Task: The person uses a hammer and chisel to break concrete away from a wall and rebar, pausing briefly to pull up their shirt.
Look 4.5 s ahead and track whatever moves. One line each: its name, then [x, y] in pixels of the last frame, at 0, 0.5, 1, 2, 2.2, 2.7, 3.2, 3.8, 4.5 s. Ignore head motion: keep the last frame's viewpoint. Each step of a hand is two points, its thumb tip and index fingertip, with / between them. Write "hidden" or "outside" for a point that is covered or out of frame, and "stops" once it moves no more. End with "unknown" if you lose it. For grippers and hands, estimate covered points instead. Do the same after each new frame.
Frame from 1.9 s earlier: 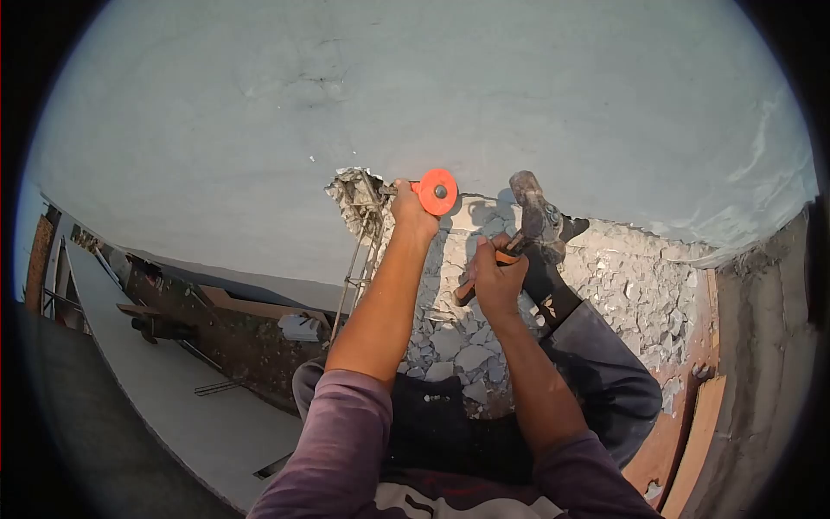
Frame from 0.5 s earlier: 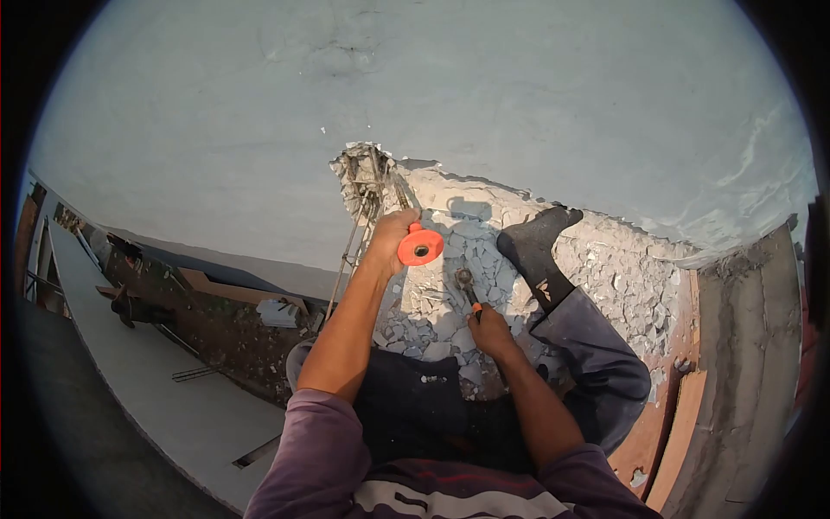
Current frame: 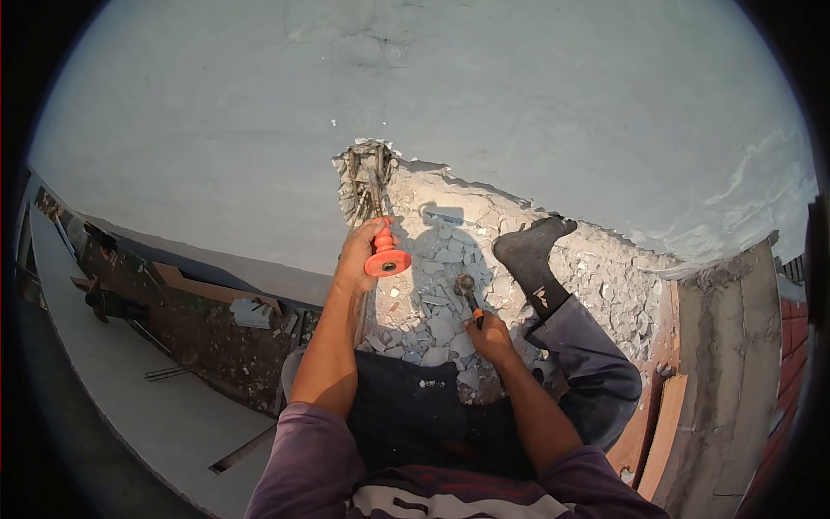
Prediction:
chisel with orange hand guard: [383, 236] [359, 224] [360, 219] [443, 264] [426, 228] [442, 199] [439, 198] [436, 198] [424, 219]
hammer with orange and black handle: [476, 313] [454, 334] [405, 334] [510, 325] [530, 309] [502, 262] [523, 258] [514, 261] [518, 267]
left hand: [381, 222]/[392, 221] [356, 212]/[372, 215] [354, 204]/[371, 212] [451, 264]/[449, 270] [428, 218]/[429, 224] [442, 184]/[448, 189] [439, 185]/[447, 189] [436, 189]/[444, 191] [428, 212]/[430, 219]
right hand: [469, 324]/[478, 323] [441, 333]/[453, 327] [399, 309]/[410, 306] [498, 328]/[506, 337] [516, 309]/[516, 323] [486, 263]/[489, 277] [512, 254]/[510, 267] [500, 251]/[497, 265] [502, 269]/[505, 284]

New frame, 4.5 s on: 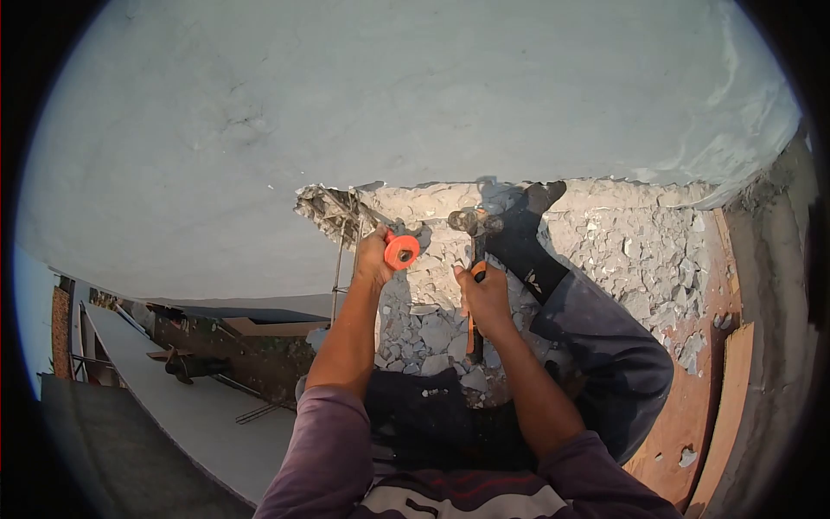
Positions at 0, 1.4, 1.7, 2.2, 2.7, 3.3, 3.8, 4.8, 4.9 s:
chisel with orange hand guard: [386, 236] [405, 240] [412, 217] [405, 210] [403, 212] [403, 247] [396, 233] [393, 254] [388, 274]
hammer with orange and black handle: [477, 263] [481, 302] [462, 282] [464, 278] [513, 288] [496, 269] [490, 294] [474, 289] [468, 291]
left hand: [389, 227]/[393, 234] [397, 222]/[408, 225] [401, 208]/[411, 211] [397, 199]/[407, 203] [394, 198]/[402, 202] [397, 239]/[402, 244] [389, 221]/[399, 225] [390, 244]/[394, 249] [385, 261]/[390, 265]
right hand: [458, 270]/[466, 286] [457, 298]/[459, 314] [442, 287]/[445, 303] [450, 283]/[457, 299] [477, 265]/[477, 284] [475, 269]/[477, 283] [459, 288]/[467, 298] [455, 293]/[463, 309] [455, 297]/[461, 309]

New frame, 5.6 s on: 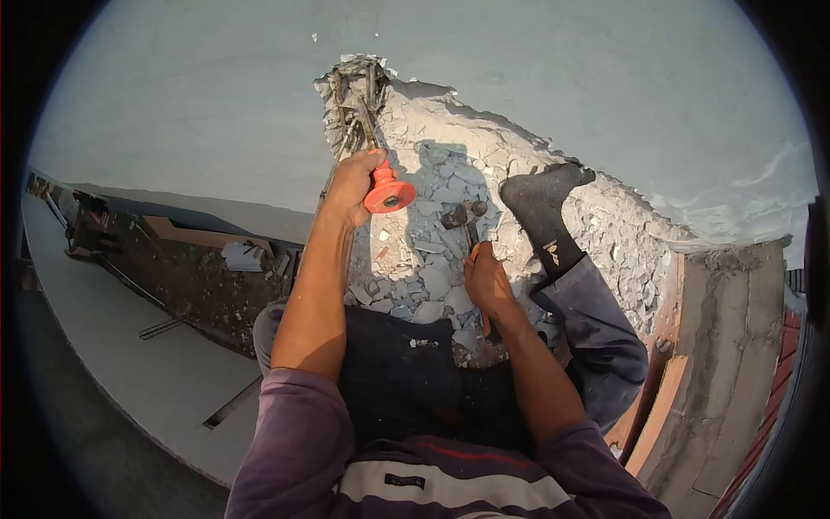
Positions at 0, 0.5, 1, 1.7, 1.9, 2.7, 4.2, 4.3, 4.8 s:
chisel with orange hand guard: [380, 169] [384, 186] [374, 185] [383, 192] stops
hammer with orange and black handle: [475, 249] [477, 253] [488, 267] [488, 268] [487, 267] [489, 266] [630, 263] [726, 302] [761, 168]
left hand: [383, 152]/[385, 154] [383, 170]/[387, 174] [376, 172]/[380, 176] [384, 182]/[385, 187] stops
right hand: [468, 261]/[480, 258] [471, 264]/[481, 261] [486, 302]/[500, 274] [485, 311]/[501, 281] [484, 310]/[502, 280] [486, 326]/[492, 305] [592, 246]/[587, 252] [741, 262]/[697, 240] [758, 107]/[740, 98]

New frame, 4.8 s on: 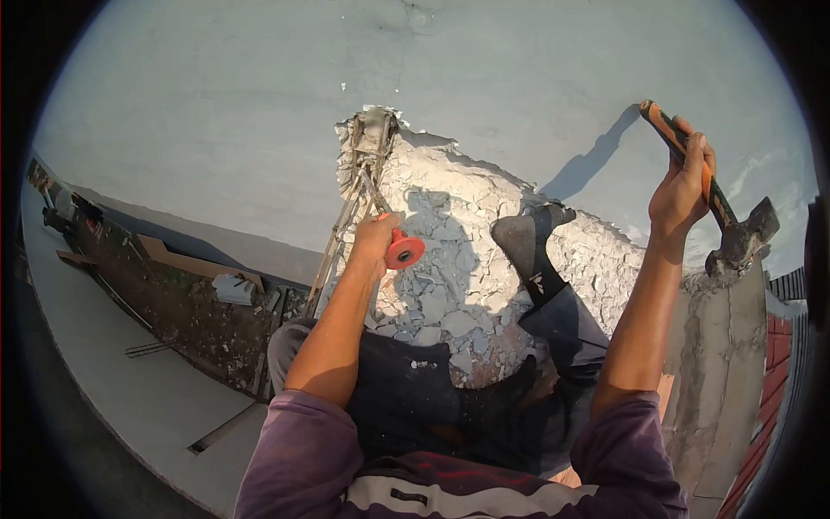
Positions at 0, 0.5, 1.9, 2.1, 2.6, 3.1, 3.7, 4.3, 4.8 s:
chisel with orange hand guard: [392, 228] [370, 224] [447, 297] stops
hammer with orange and black handle: [709, 186] [660, 167] [504, 327] stops
left hand: [399, 217]/[397, 223] [395, 218]/[394, 224] [449, 334]/[453, 313] [428, 426]/[419, 416] [389, 503]/[372, 492] [389, 511]/[380, 501] [383, 510]/[376, 512] outside outside
right hand: [702, 136]/[688, 132] [678, 140]/[679, 149] [545, 508]/[542, 504] [548, 505]/[544, 500] [537, 486]/[528, 470] [486, 468]/[480, 453] [457, 495]/[457, 491] [439, 499]/[438, 489] [491, 509]/[497, 494]

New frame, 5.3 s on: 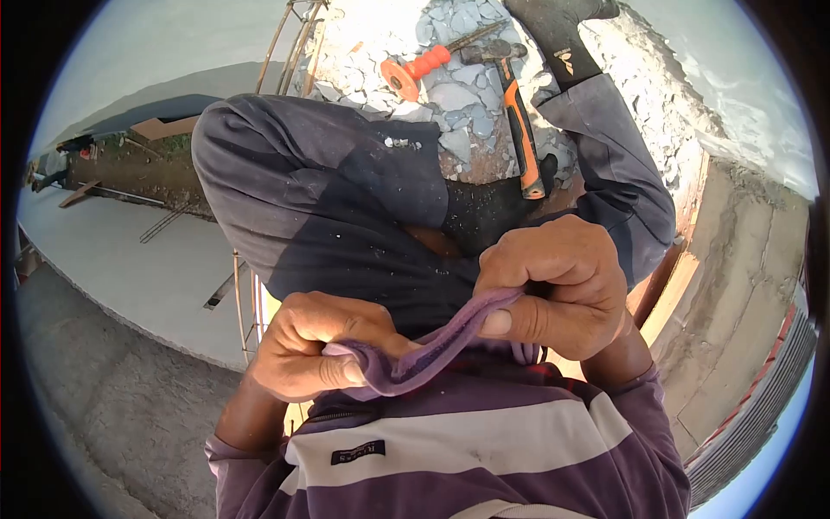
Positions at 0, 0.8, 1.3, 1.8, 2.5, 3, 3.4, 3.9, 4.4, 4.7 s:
left hand: [371, 382]/[399, 359] [274, 398]/[307, 402] [279, 334]/[313, 344] [327, 324]/[363, 331] [327, 339]/[368, 331] [337, 350]/[387, 335] [344, 334]/[393, 311] [102, 145]/[148, 69] unknown
right hand: [474, 331]/[491, 315] [457, 310]/[454, 298] [473, 276]/[469, 262] [477, 279]/[475, 276] [468, 285]/[469, 281] [519, 296]/[513, 301] [525, 292]/[507, 286] [697, 134]/[650, 77] unknown

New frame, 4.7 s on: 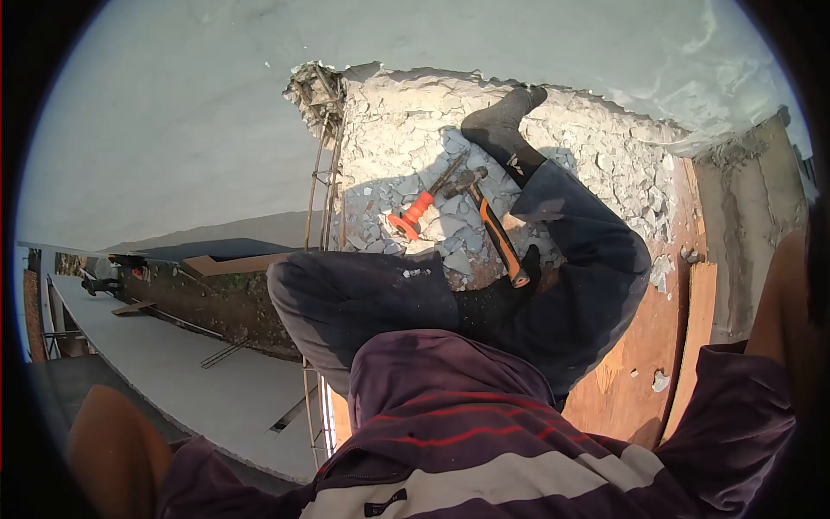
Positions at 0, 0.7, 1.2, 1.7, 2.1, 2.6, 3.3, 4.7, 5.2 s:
chisel with orange hand guard: [424, 201] [424, 201] [424, 201] [407, 197] [328, 135] [318, 117] [362, 139] [387, 95] [373, 144]
hammer with orange and black handle: [489, 218] [489, 218] [485, 209] [496, 187] [467, 214] [441, 198] [423, 195] [461, 147] [463, 157]

